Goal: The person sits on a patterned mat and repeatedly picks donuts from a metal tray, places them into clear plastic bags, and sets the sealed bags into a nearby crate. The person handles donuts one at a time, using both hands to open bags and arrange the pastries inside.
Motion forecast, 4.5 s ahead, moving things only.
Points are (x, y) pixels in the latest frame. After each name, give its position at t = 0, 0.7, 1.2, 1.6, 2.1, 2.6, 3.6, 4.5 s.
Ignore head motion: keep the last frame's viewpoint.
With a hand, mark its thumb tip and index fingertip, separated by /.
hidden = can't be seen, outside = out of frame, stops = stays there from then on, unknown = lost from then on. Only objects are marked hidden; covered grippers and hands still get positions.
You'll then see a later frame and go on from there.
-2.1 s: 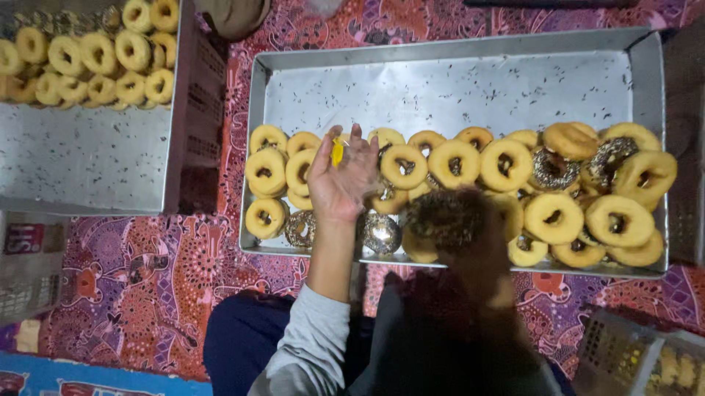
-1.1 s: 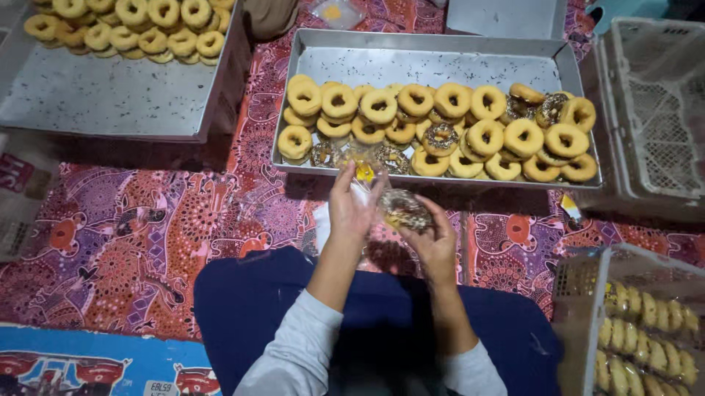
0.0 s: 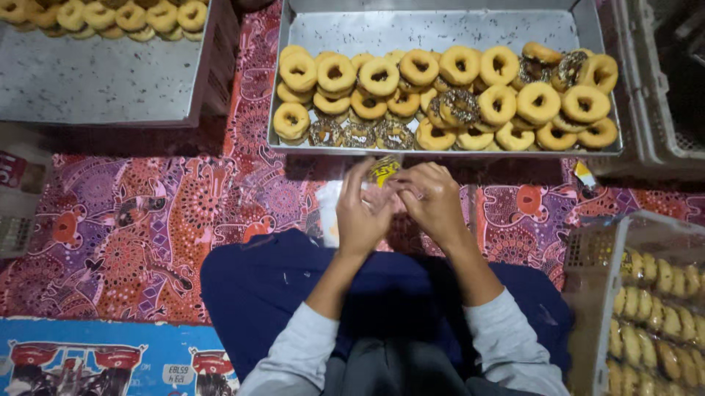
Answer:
chocolate sprinkle donut: (456, 108) (456, 108) (437, 140) (362, 189) (268, 277) (258, 291) (242, 313) (386, 231)
clear plastic bag with yellow logo: (382, 178) (383, 174) (350, 157) (364, 177) (277, 268) (236, 320) (249, 313) (390, 234)
left hand: (385, 194)/(367, 167) (371, 155)/(363, 150) (314, 146)/(344, 138) (338, 168)/(353, 148) (261, 276)/(263, 269) (238, 306)/(244, 299) (227, 304)/(230, 299) (343, 232)/(344, 223)
right hand: (401, 186)/(398, 172) (413, 178)/(408, 167) (439, 150)/(467, 137) (359, 204)/(380, 172) (288, 269)/(282, 254) (236, 314)/(219, 301) (246, 287)/(254, 289) (395, 220)/(404, 211)

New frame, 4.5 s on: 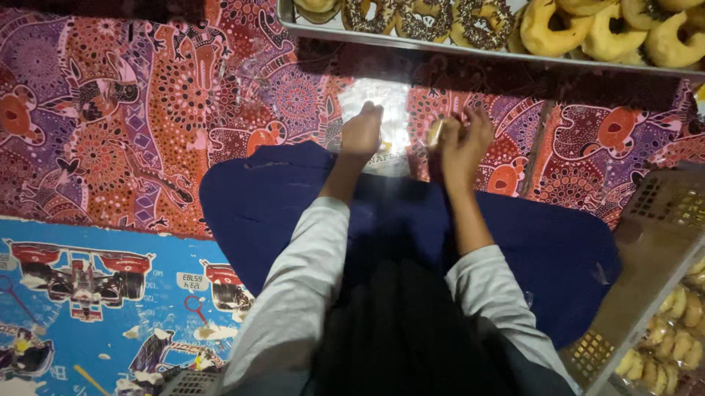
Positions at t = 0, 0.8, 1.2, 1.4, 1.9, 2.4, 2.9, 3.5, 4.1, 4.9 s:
chocolate sprinkle donut: outside outside outside outside outside outside outside (429, 53) (263, 236) (281, 223)
clear plastic bag with yellow logo: (438, 136) (433, 150) (429, 159) stops
clear plastic bag with yellow logo: (374, 119) (380, 128) (392, 138) (395, 132) (421, 96) (429, 86) (385, 27) (416, 35) (274, 209) (287, 198)
left hand: (375, 125)/(377, 113) (376, 117)/(377, 111) (393, 123)/(395, 118) (395, 123)/(391, 113) (413, 122)/(414, 109) (429, 51)/(426, 11) (337, 4)/outside (420, 71)/(395, 27) (237, 219)/(243, 214) (233, 241)/(191, 230)
right hand: (452, 120)/(466, 108) (400, 119)/(396, 111) (416, 125)/(411, 116) (425, 124)/(420, 115) (438, 153)/(432, 123) (431, 142)/(427, 116) (558, 7)/outside (417, 80)/(457, 23) (276, 226)/(283, 224) (291, 221)/(282, 203)

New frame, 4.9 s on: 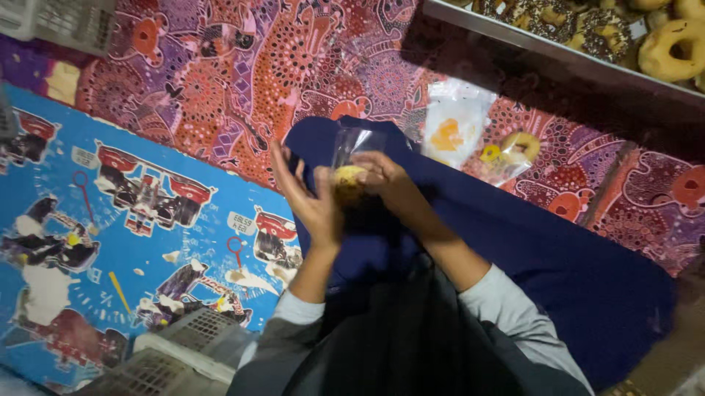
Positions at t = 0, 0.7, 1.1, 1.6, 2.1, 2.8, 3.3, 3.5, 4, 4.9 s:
chocolate sprinkle donut: (349, 181) (359, 169) (533, 134) hidden hidden hidden (521, 157) stops
chocolate sprinkle donut: (673, 51) (673, 51) (673, 51) (673, 51) (673, 51) (673, 51) (674, 46) (651, 38) (583, 79) (496, 120)
clear plastic bag with yellow logo: (354, 165) (356, 169) (530, 136) hidden hidden hidden (519, 156) stops
clear plastic bag with yellow logo: hidden hidden (442, 114) (461, 120) (477, 130) (489, 112) (468, 83) (466, 82) (457, 73) (435, 98)
left hand: (319, 174)/(284, 158) (332, 184)/(332, 185) (457, 135)/(442, 115) (462, 133)/(473, 124) (471, 114)/(471, 107) (479, 79)/(469, 78) (428, 58)/(466, 61) (431, 54)/(458, 57) (422, 56)/(461, 50) (415, 89)/(434, 80)
right hand: (361, 179)/(353, 163) (370, 169)/(378, 170) (559, 126)/(562, 115) (522, 108)/(554, 83) (504, 128)/(497, 120) (517, 130)/(509, 117) (608, 74)/(674, 38) (595, 68)/(675, 22) (599, 115)/(625, 77) (450, 155)/(512, 92)

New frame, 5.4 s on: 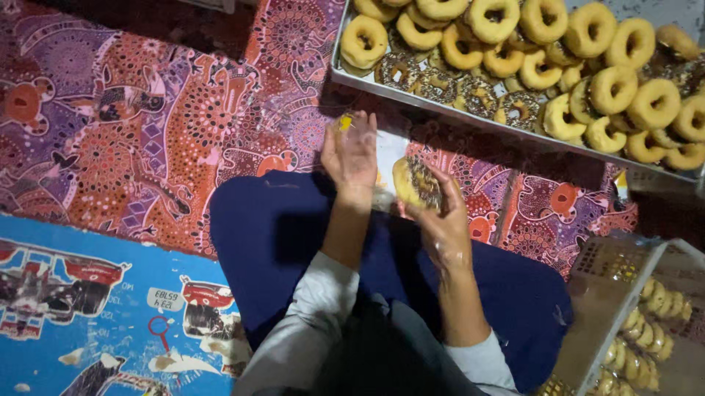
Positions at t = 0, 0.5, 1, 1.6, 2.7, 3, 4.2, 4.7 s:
chocolate sprinkle donut: (443, 188) (443, 188) (443, 188) (443, 188) (443, 188) (443, 188) (474, 201) outside
chocolate sprinkle donut: (418, 185) (381, 137) (316, 218) hidden (288, 224) (293, 232) (481, 184) outside
clear plastic bag with yellow logo: (442, 188) (442, 188) (442, 188) (442, 188) (442, 188) (442, 188) (472, 201) outside
clear plastic bag with yellow logo: (350, 130) (376, 121) (316, 211) (273, 213) (283, 212) (295, 226) (478, 184) outside
left hand: (326, 121)/(341, 114) (390, 138)/(411, 122) (308, 223)/(311, 219) (275, 215)/(275, 199) (268, 229)/(260, 211) (259, 212)/(274, 208) (469, 188)/(468, 174) (548, 241)/(565, 222)
right hand: (401, 198)/(420, 158) (388, 158)/(404, 123) (328, 224)/(316, 203) (274, 220)/(255, 197) (288, 241)/(288, 199) (310, 203)/(287, 202) (497, 186)/(500, 174) outside

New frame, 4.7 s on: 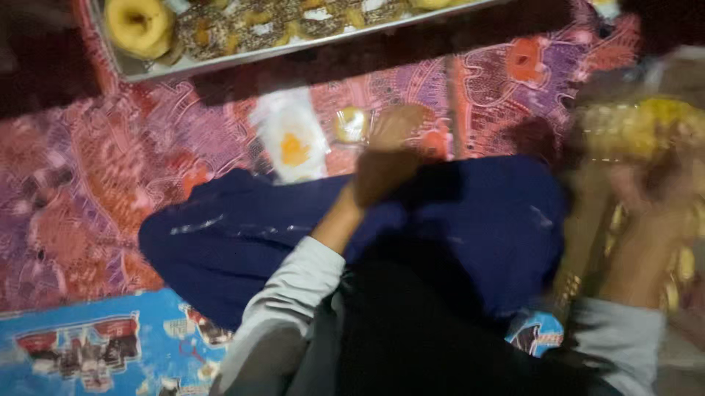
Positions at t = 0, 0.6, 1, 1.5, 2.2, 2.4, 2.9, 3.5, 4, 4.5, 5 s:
chocolate sprinkle donut: (350, 124) (350, 124) (317, 141) (599, 85) (593, 109) (593, 109) hidden hidden hidden hidden hidden
chocolate sprinkle donut: (650, 130) (580, 134) (580, 134) (580, 134) (580, 134) (580, 134) hidden hidden hidden hidden hidden
chocolate sprinkle donut: (668, 119) (567, 137) (567, 137) (567, 137) (567, 137) (567, 137) hidden hidden hidden hidden hidden
chocolate sprinkle donut: hidden hidden hidden hidden outside outside outside outside (32, 182) (44, 309) (70, 363)
clear plastic bag with yellow logo: (350, 126) (350, 126) (316, 144) (591, 74) (583, 102) (583, 102) hidden hidden hidden hidden hidden
clear plastic bag with yellow logo: (645, 131) (578, 136) (578, 136) (578, 136) (578, 136) (578, 136) hidden hidden hidden hidden hidden
clear plastic bag with yellow logo: (663, 117) (564, 142) (564, 142) (564, 142) (564, 142) (564, 142) hidden hidden hidden hidden hidden
clear plastic bag with yellow logo: hidden (234, 166) (246, 157) (247, 148) (298, 152) (208, 181) (76, 162) outside outside (37, 298) (70, 351)
left hand: (412, 147)/(412, 120) (222, 167)/(211, 158) (232, 161)/(224, 143) (232, 140)/(229, 141) (295, 150)/(297, 133) (222, 157)/(178, 120) (120, 174)/(54, 152) outside outside (107, 276)/(96, 269) (99, 306)/(104, 289)
right hand: (635, 116)/(608, 129) (449, 118)/(471, 89) (307, 150)/(312, 125) (573, 109)/(579, 87) (330, 131)/(330, 95) (256, 148)/(240, 135) (175, 187)/(135, 156) outside (104, 190)/(61, 127) (118, 254)/(91, 235) (77, 347)/(39, 349)

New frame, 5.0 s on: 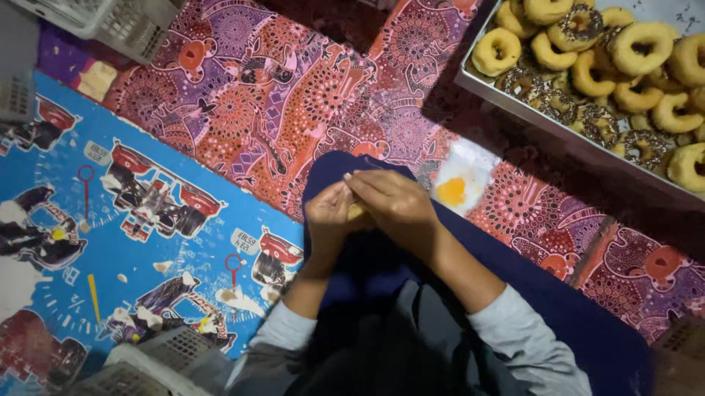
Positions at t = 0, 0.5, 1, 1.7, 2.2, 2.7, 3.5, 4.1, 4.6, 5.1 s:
chocolate sprinkle donut: (357, 212) (360, 184) (347, 217) (498, 208) hidden hidden (511, 229) stops
chocolate sprinkle donut: (642, 47) (642, 47) hidden hidden hidden hidden (564, 148) (472, 148) (385, 227) (402, 209)
clear plastic bag with yellow logo: (355, 205) (360, 178) (344, 213) (493, 209) hidden hidden (510, 230) stops
clear plastic bag with yellow logo: hidden hidden hidden (472, 181) (480, 177) (538, 152) (476, 95) (471, 144) (391, 208) (401, 198)
left hand: (350, 190)/(358, 183) (356, 200)/(350, 191) (325, 198)/(328, 193) (467, 191)/(467, 183) (484, 185)/(485, 160) (519, 183)/(511, 146) (448, 79)/(476, 66) (476, 210)/(479, 177) (374, 205)/(380, 199) (387, 210)/(383, 198)
right hand: (359, 206)/(353, 187) (374, 206)/(371, 182) (361, 192)/(358, 191) (506, 202)/(501, 201) (495, 181)/(491, 178) (529, 175)/(553, 147) (550, 155)/(592, 124) (484, 179)/(493, 144) (394, 225)/(392, 208) (396, 226)/(397, 199)

